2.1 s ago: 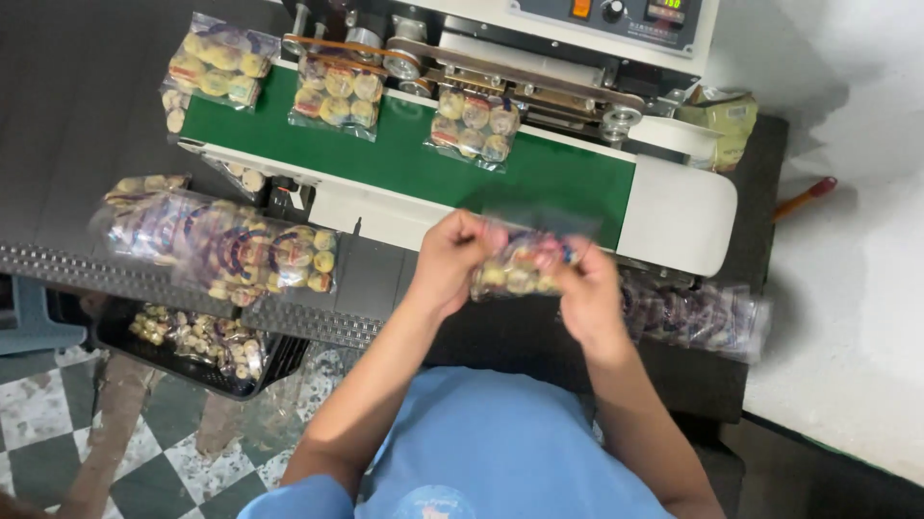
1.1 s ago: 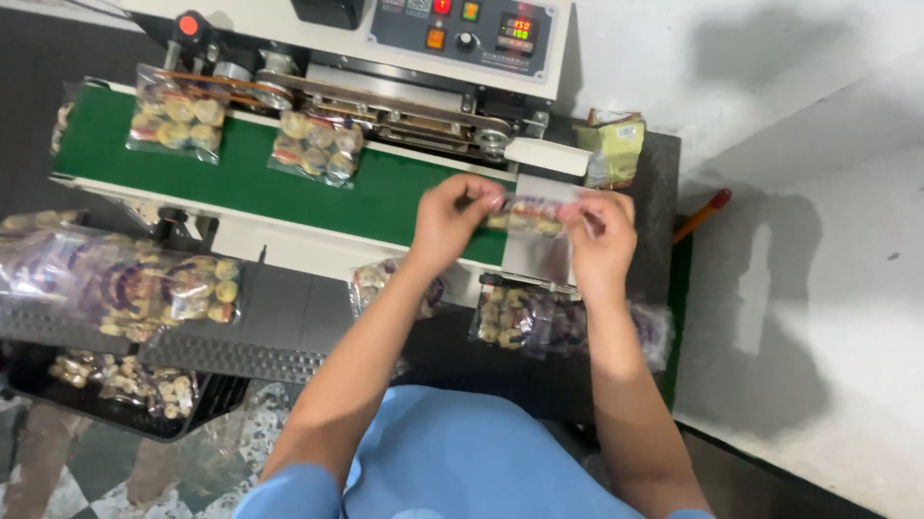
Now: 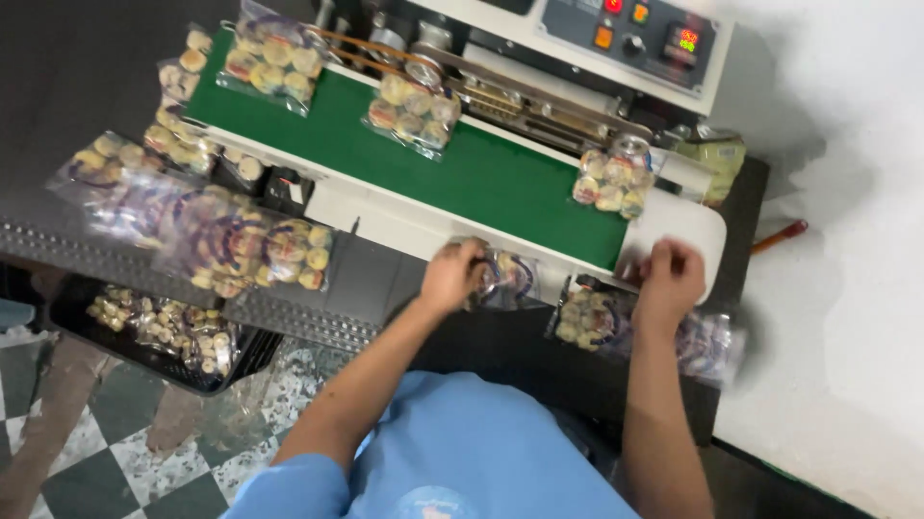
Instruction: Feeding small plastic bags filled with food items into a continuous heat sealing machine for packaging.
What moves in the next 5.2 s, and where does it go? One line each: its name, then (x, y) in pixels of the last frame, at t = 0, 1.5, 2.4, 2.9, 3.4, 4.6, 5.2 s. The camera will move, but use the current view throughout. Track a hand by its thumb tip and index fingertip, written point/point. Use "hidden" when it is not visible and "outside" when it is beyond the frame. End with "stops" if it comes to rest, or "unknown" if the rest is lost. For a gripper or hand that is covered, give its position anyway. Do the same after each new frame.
clear bag of round biscuits: (498, 277) (715, 264) (670, 197) (632, 179) (489, 136) stops
clear bag of round biscuits: hidden (486, 263) (486, 263) (511, 278) (502, 300) (659, 273) (712, 231)
left hand: (486, 266)/(480, 251) (643, 232)/(659, 214) (631, 173)/(610, 167) (506, 270)/(510, 262) (504, 291)/(494, 268) (624, 243)/(621, 242) (674, 217)/(671, 216)
right hand: (663, 241)/(663, 244) (720, 243)/(734, 243) (705, 178)/(704, 185) (683, 172)/(686, 178) (564, 340)/(561, 332) (700, 252)/(702, 243) (734, 224)/(738, 223)

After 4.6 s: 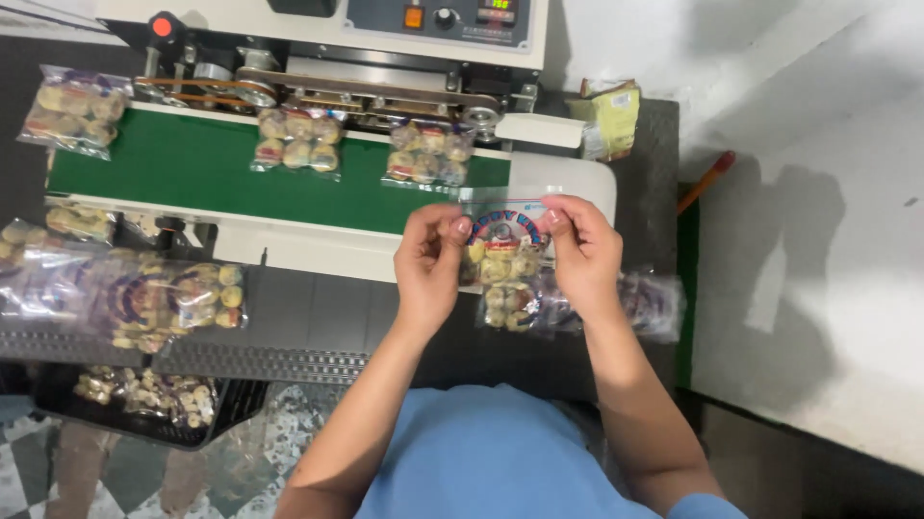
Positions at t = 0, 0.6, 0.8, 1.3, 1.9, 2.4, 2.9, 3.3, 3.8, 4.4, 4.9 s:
clear bag of round biscuits: (504, 242) (560, 186) (547, 176) (490, 150) (388, 147) stops
clear bag of round biscuits: hidden (21, 250) (21, 250) (21, 250) (21, 250) (18, 248) outside (329, 287) (511, 231) (553, 181) (534, 153)
left hand: (462, 219)/(457, 220) (522, 181)/(517, 180) (508, 149)/(494, 151) (359, 231)/(358, 225) outside (7, 264)/outside outside (291, 231)/(300, 183) (474, 193)/(440, 213) (514, 183)/(512, 178) (489, 147)/(470, 150)
right hand: (549, 211)/(546, 202) (590, 175)/(592, 172) (586, 145)/(585, 147) (543, 125)/(544, 125) (566, 170)/(563, 176) (534, 245)/(532, 242) (345, 242)/(341, 223) (355, 275)/(362, 260) (550, 190)/(567, 197) (578, 181)/(579, 173) (577, 129)/(576, 134)

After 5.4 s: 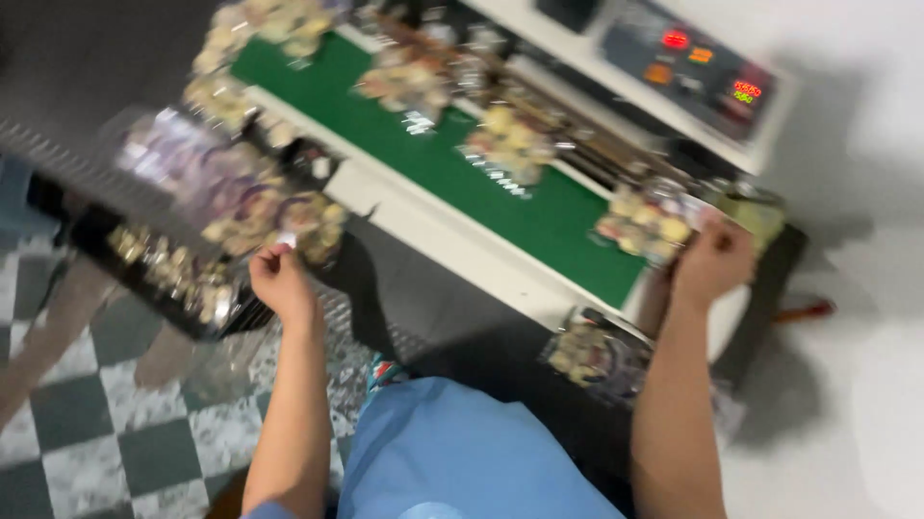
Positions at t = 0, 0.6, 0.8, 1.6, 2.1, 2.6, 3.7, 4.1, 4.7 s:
clear bag of round biscuits: (645, 221) (604, 207) stops
clear bag of round biscuits: (257, 219) (257, 219) (256, 216) (531, 330) (721, 348) (756, 307) (684, 234) (615, 210) (615, 210)
left hand: (292, 248)/(285, 253) (275, 246)/(263, 250) (291, 241)/(260, 228) (514, 301)/(502, 297) (675, 290)/(652, 290) (671, 283)/(684, 261) (462, 228)/(462, 222) (274, 233)/(255, 224) (307, 235)/(298, 237)
right hand: (717, 227)/(716, 229) (583, 258)/(571, 270) (512, 255)/(512, 267) (529, 337)/(546, 293) (736, 312)/(746, 322) (725, 305)/(745, 284) (701, 217)/(701, 219) (721, 244)/(721, 240) (527, 282)/(529, 278)

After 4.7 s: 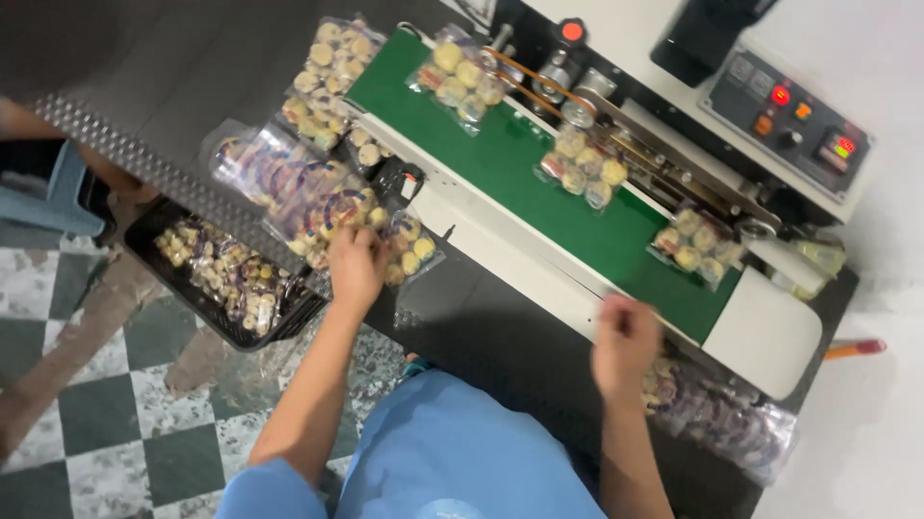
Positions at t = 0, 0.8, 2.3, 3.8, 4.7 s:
clear bag of round biscuits: (336, 219) (693, 330) (709, 252) (629, 182) (629, 182)
clear bag of round biscuits: (404, 248) (404, 248) (404, 248) (535, 297) (787, 347)
left hand: (383, 247)/(375, 248) (670, 301)/(654, 300) (649, 252)/(652, 242) (538, 271)/(522, 260) (738, 327)/(763, 313)
right hand: (609, 305)/(612, 300) (730, 318)/(733, 318) (776, 240)/(772, 248) (553, 283)/(564, 276) (791, 357)/(818, 338)

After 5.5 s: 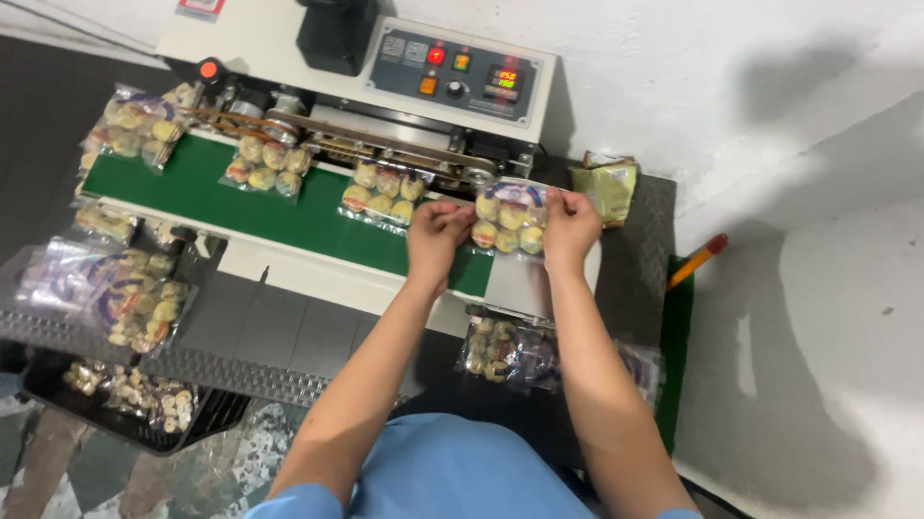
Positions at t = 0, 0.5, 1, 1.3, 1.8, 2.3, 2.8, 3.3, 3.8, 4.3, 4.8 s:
clear bag of round biscuits: (510, 219) (462, 210) (385, 209) stops
clear bag of round biscuits: hidden (125, 291) (108, 285) (90, 305) (352, 322) (486, 334) (510, 323) (511, 310) (497, 272) (527, 248) (491, 209)
left hand: (464, 217)/(452, 208) (174, 329)/(169, 330) (151, 309)/(126, 308) (157, 313)/(151, 318) (353, 310)/(340, 279) (486, 340)/(481, 323) (521, 326)/(509, 302) (484, 273)/(467, 280) (461, 267)/(467, 244) (502, 214)/(486, 213) (391, 248)/(386, 238)
right hand: (550, 191)/(556, 196) (543, 183)/(548, 187) (549, 199)/(549, 212) (475, 257)/(468, 245) (388, 290)/(395, 283) (496, 344)/(511, 307) (526, 324)/(540, 304) (546, 282)/(565, 288) (525, 277)/(539, 249) (574, 234)/(577, 236) (536, 184)/(539, 190)

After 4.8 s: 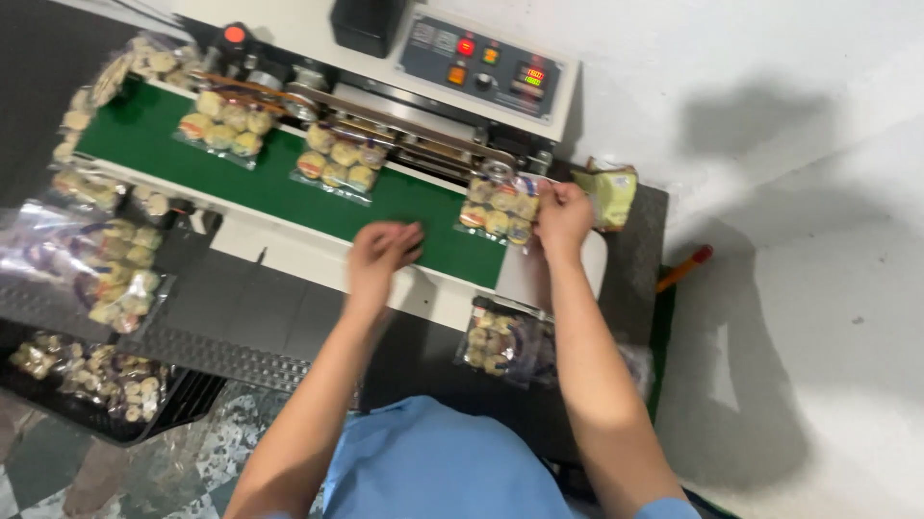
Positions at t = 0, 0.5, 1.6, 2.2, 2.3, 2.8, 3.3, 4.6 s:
clear bag of round biscuits: (500, 206) (511, 205) (425, 188) stops
clear bag of round biscuits: (121, 298) (133, 291) (247, 283) (467, 324) (493, 322) (565, 320) (571, 289) (507, 209)
left hand: (402, 236)/(398, 226) (141, 306)/(109, 315) (269, 262)/(260, 232) (470, 306)/(465, 284) (498, 330)/(491, 298) (538, 310)/(533, 298) (522, 256)/(506, 260) (438, 217)/(429, 204)
right hand: (543, 185)/(545, 192) (574, 193)/(574, 191) (311, 267)/(318, 252) (476, 337)/(495, 304) (496, 336)/(516, 306) (556, 314)/(569, 295) (594, 263)/(613, 274) (552, 184)/(553, 191)

